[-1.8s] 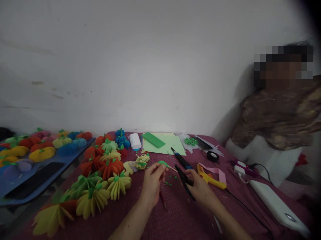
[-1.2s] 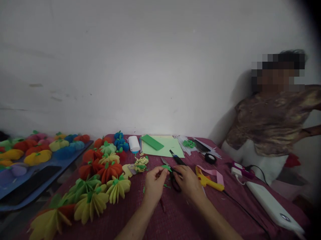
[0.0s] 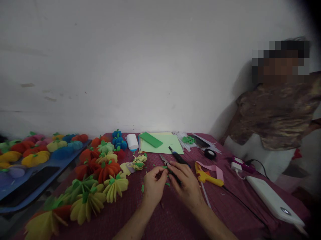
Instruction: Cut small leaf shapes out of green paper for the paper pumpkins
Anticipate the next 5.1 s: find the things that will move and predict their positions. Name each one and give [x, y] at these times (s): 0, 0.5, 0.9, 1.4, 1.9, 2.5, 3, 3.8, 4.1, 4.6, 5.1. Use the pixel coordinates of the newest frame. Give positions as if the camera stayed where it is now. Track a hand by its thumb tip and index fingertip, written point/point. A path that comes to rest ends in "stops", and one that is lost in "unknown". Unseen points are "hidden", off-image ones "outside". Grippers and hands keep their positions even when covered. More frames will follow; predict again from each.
small green paper leaf: [165, 167] [164, 167] [166, 168] [167, 168] [171, 172] [173, 174] [173, 174] [182, 187] stops
left hand: [167, 170]/[169, 175] [167, 170]/[169, 175] [168, 170]/[170, 174] [169, 171]/[172, 170] [169, 171]/[172, 173] [169, 171]/[169, 180] [174, 176]/[175, 179] [182, 181]/[178, 189] stops
right hand: [172, 175]/[167, 166] [174, 177]/[167, 168] [174, 176]/[169, 167] [174, 176]/[169, 168] [174, 175]/[173, 169] [178, 176]/[182, 169] [178, 177]/[176, 182] [190, 189]/[184, 186] [192, 183]/[187, 181] [180, 189]/[180, 190] [181, 188]/[180, 190]

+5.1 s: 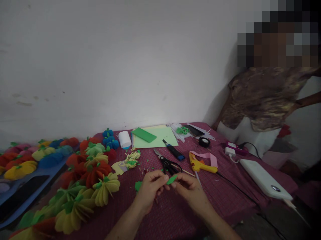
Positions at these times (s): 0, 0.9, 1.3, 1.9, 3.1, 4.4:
right hand: [172, 183]/[170, 185] [171, 182]/[170, 184] [172, 182]/[170, 184] [175, 181]/[174, 180] [171, 180]/[172, 186] [172, 177]/[172, 175]

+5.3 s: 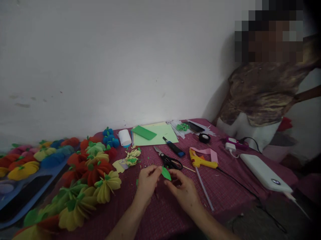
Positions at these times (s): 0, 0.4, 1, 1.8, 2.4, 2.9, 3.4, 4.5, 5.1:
black-handled scissors: [168, 161] [168, 161] [168, 161] [168, 161] [168, 161] [168, 161] [168, 161] [184, 174] [185, 189]
small green paper leaf: [166, 174] [167, 174] [165, 172] [169, 170] [169, 173] [169, 171] [163, 167] [157, 166] [158, 168]
left hand: [161, 166]/[160, 177] [162, 167]/[160, 179] [159, 167]/[161, 174] [170, 174]/[170, 173] [170, 175]/[170, 173] [168, 172]/[169, 170] [164, 168]/[162, 170] [157, 166]/[155, 169] [158, 168]/[156, 172]
right hand: [166, 181]/[165, 174] [170, 180]/[165, 172] [172, 179]/[167, 177] [175, 177]/[173, 178] [176, 179]/[174, 181] [174, 174]/[177, 167] [175, 165]/[175, 161] [183, 186]/[176, 177] [191, 200]/[177, 190]

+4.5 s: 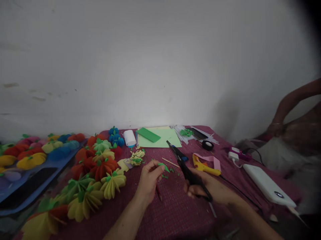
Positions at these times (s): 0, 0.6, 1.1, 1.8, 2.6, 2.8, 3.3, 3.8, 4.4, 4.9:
black-handled scissors: [190, 177] [191, 191] [191, 191] [190, 190] [195, 177] [191, 172] [194, 173] [178, 164] [189, 167] [190, 167]
small green paper leaf: [164, 167] [165, 169] [165, 170] [165, 170] [171, 170] [177, 179] [183, 184] [162, 163] [173, 175] [178, 182]
left hand: [165, 167]/[163, 169] [165, 169]/[163, 173] [165, 170]/[162, 174] [165, 170]/[162, 174] [170, 172]/[171, 172] [170, 180]/[180, 177] [171, 188]/[187, 189] [162, 163]/[160, 164] [170, 176]/[174, 176] [175, 183]/[182, 185]
right hand: [189, 188]/[182, 179] [197, 202]/[182, 193] [194, 201]/[182, 192] [191, 201]/[180, 192] [191, 185]/[185, 168] [188, 180]/[185, 163] [191, 179]/[189, 162] [181, 170]/[180, 161] [182, 169]/[181, 168] [179, 174]/[183, 169]

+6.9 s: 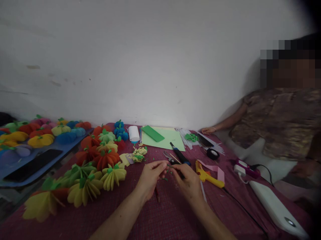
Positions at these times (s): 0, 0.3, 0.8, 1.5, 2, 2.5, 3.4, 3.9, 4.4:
small green paper leaf: [169, 167] [169, 167] [170, 174] [172, 192] [165, 193] stops
red pencil: [157, 194] [157, 194] [157, 194] [157, 194] [157, 194] [157, 194] [157, 194] [161, 167] [171, 156]
left hand: [168, 163]/[169, 162] [169, 165]/[169, 162] [169, 171]/[171, 170] [162, 172]/[168, 167] [159, 209]/[167, 203] [158, 214]/[168, 208] [155, 217]/[169, 207] [161, 220]/[170, 205] [161, 220]/[168, 207]
right hand: [173, 170]/[170, 168] [173, 169]/[171, 168] [176, 176]/[175, 170] [172, 191]/[174, 195] [167, 196]/[169, 205] [175, 199]/[167, 198] [178, 196]/[171, 195] [154, 179]/[155, 177] [165, 160]/[163, 156]

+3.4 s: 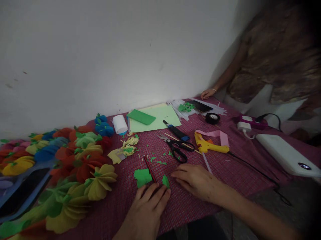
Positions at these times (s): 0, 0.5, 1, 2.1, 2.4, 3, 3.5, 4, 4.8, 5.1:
red pencil: [149, 169] [147, 161] [154, 145] [195, 178] [193, 178] [193, 179] [193, 180] [195, 179] [194, 178] [192, 179]
left hand: [159, 208]/[171, 194] [165, 211]/[172, 192] [164, 210]/[171, 193] [161, 210]/[172, 193] [161, 211]/[172, 192] [161, 211]/[172, 192] [163, 217]/[173, 191] [163, 218]/[172, 192] [148, 215]/[169, 193] [148, 216]/[170, 194]
right hand: [178, 181]/[171, 181] [149, 170]/[151, 167] [155, 148]/[152, 142] [177, 176]/[174, 181] [175, 176]/[173, 180] [174, 177]/[172, 181] [174, 178]/[172, 182] [176, 178]/[174, 184] [176, 180]/[174, 186] [178, 183]/[177, 189]

